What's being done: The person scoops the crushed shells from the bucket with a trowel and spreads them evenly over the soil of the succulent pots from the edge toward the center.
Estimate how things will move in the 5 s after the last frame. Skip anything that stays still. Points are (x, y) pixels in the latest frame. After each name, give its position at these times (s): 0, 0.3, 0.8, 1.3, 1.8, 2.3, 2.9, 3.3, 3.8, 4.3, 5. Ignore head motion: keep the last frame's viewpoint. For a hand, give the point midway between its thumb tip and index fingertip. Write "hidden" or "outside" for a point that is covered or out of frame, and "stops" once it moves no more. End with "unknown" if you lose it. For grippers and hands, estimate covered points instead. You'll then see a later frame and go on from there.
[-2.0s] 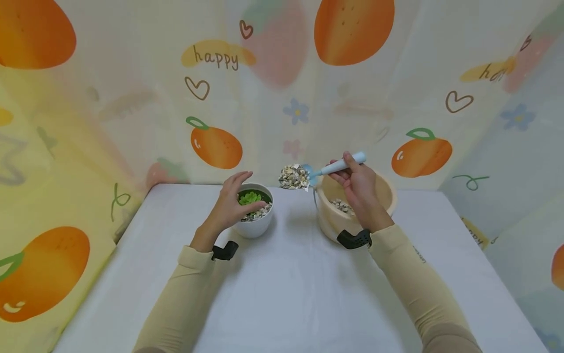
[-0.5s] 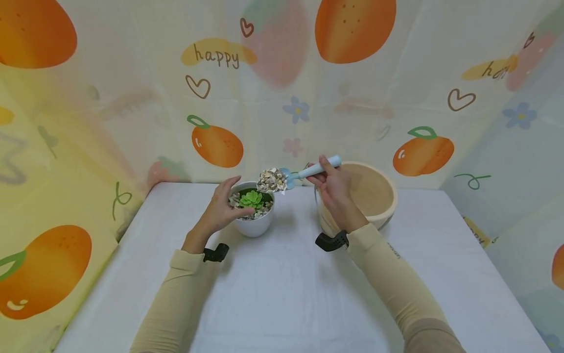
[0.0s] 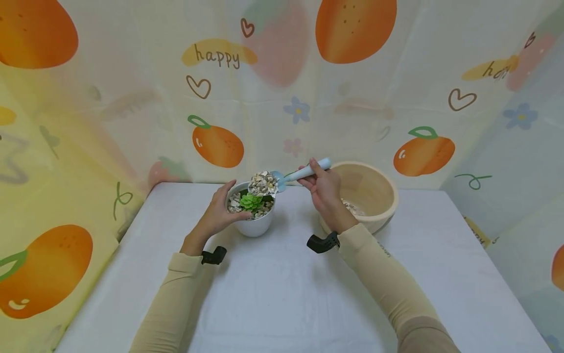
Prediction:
light blue trowel: (288, 178) (285, 180) (278, 184) (275, 187) (273, 187) (270, 187) stops
right hand: (306, 161) (302, 162) (293, 167) (288, 169) (284, 170) (279, 171) (280, 172) (282, 173) (278, 172) stops

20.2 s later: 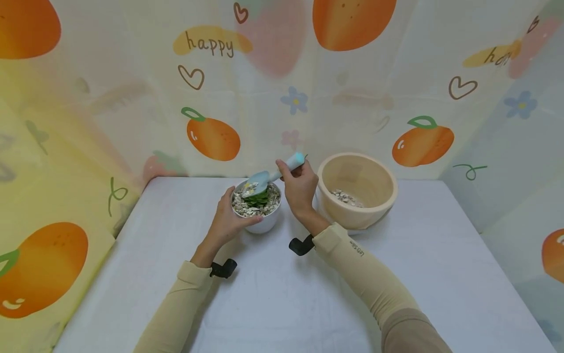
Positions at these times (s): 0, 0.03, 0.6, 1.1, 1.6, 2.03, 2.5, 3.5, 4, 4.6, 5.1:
light blue trowel: (270, 177) (270, 178) (270, 179) (269, 174) (274, 174) (280, 171) (295, 165) (315, 159) (324, 159) (340, 155) (357, 155)
right hand: (276, 163) (276, 164) (276, 165) (272, 159) (281, 162) (286, 156) (304, 149) (325, 141) (336, 139) (355, 136) (374, 134)

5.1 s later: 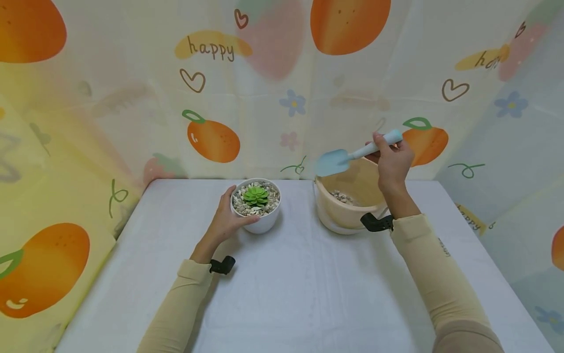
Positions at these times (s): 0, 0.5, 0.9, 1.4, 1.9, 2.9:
light blue trowel: (354, 155) (366, 162) (360, 170) (352, 182) (350, 188) (358, 193)
right hand: (370, 135) (378, 141) (367, 150) (354, 163) (351, 167) (371, 170)

